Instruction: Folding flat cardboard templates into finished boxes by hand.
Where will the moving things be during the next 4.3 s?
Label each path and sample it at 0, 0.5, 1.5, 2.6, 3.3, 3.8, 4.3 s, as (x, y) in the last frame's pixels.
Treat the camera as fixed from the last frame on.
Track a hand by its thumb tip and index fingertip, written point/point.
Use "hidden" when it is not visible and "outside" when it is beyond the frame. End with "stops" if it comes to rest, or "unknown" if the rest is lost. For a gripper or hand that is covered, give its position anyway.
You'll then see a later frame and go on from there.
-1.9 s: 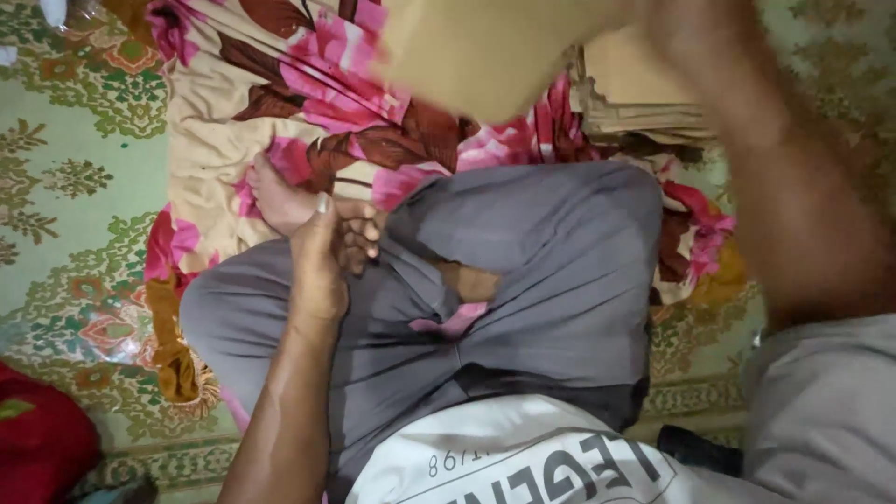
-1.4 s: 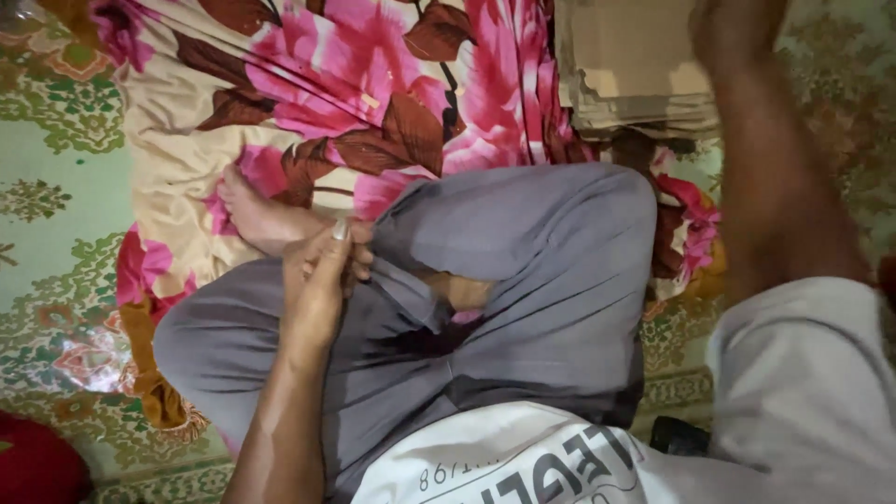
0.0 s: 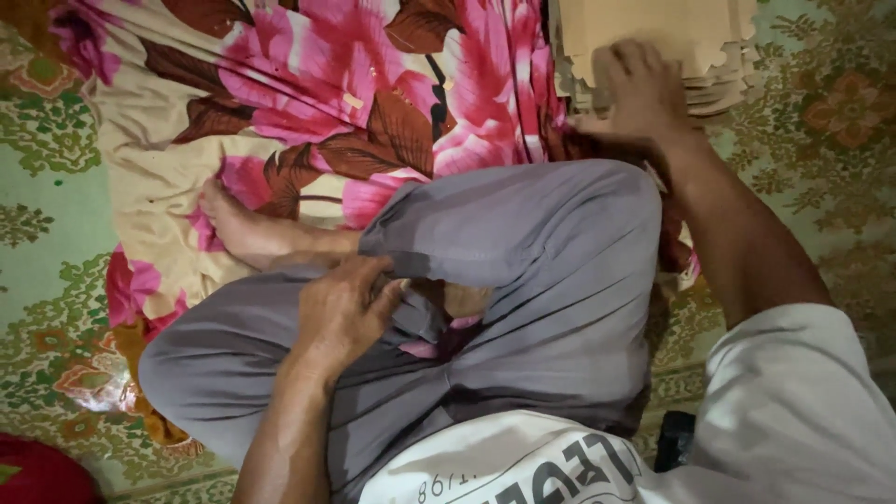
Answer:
brown die-cut cardboard box template: (655, 20) (651, 15) (662, 17) (641, 40) stops
right hand: (575, 124)/(598, 50) (576, 98)/(592, 76) (626, 94)/(633, 73) (662, 132)/(671, 110) (462, 246)/(461, 211) stops

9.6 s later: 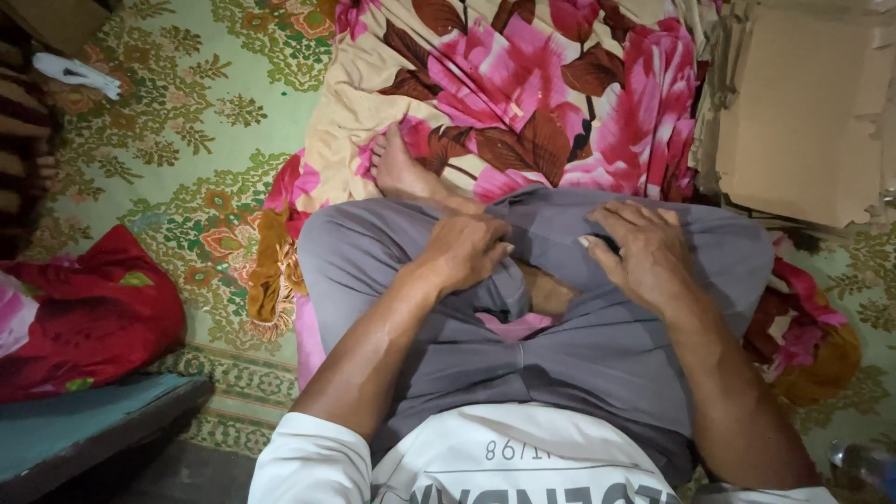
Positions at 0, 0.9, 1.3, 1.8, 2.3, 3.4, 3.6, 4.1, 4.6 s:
right hand: (584, 244)/(589, 216) (584, 243)/(589, 217) (584, 244)/(589, 217) (585, 244)/(590, 217) (585, 244)/(589, 217) (587, 241)/(589, 215) (587, 242)/(590, 215) (586, 239)/(588, 216) (561, 223)/(564, 214)

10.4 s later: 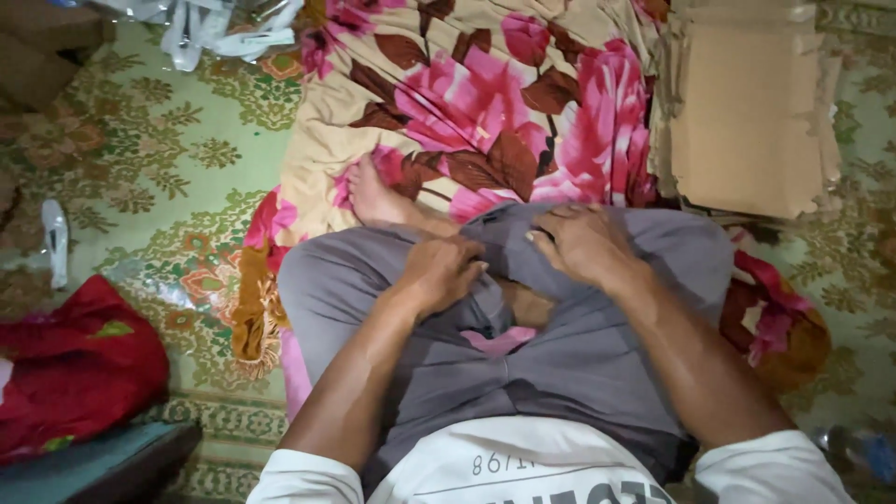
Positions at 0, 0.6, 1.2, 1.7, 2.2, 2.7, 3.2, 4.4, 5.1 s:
brown die-cut cardboard box template: (749, 115) (749, 115) (749, 115) (749, 115) (759, 114) (768, 118) (728, 82) (566, 238) (555, 233)
left hand: (481, 264)/(481, 257) (481, 261)/(481, 256) (479, 263)/(482, 256) (490, 267)/(492, 258) (484, 263)/(483, 253) (485, 260)/(486, 252) (491, 250)/(502, 242) (413, 199)/(465, 202) (423, 194)/(463, 190)
right hand: (533, 236)/(532, 226) (534, 237)/(539, 229) (600, 199)/(597, 187) (716, 206)/(732, 212) (694, 99)/(702, 118) (725, 97)/(718, 106) (790, 168)/(779, 158) (637, 201)/(632, 192) (625, 208)/(621, 193)

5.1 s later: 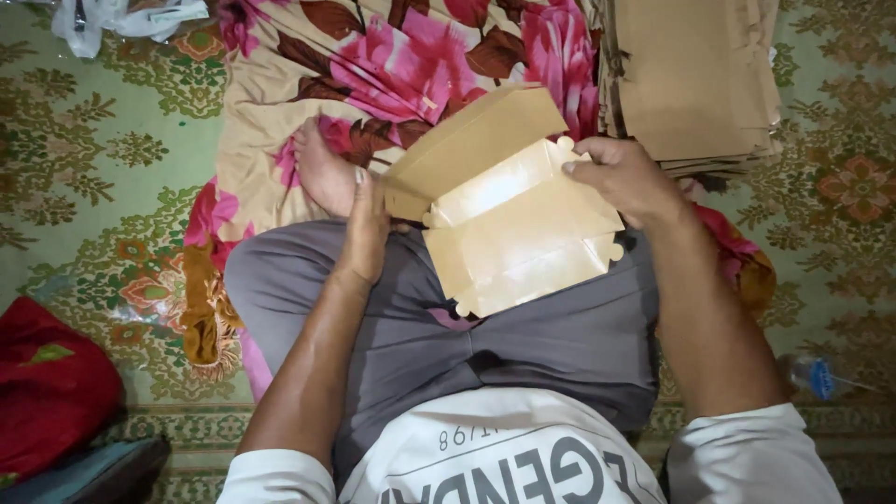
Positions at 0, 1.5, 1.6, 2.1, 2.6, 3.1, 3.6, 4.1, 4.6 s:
brown die-cut cardboard box template: (504, 199) (451, 195) (457, 198) (528, 183) (515, 211) (450, 234) (415, 236) (392, 237) (391, 238)
left hand: (363, 171)/(408, 163) (374, 268)/(372, 270) (387, 277)/(387, 281) (413, 299)/(474, 325) (463, 232)/(487, 246) (481, 267)/(489, 290) (469, 277)/(478, 283) (462, 265)/(472, 276) (469, 271)/(476, 282)
right hand: (571, 167)/(567, 152) (575, 163)/(583, 153) (577, 152)/(583, 145) (640, 190)/(652, 176) (560, 275)/(541, 257) (557, 273)/(534, 262) (532, 279)/(520, 267) (498, 309)/(493, 271) (486, 313)/(488, 260)

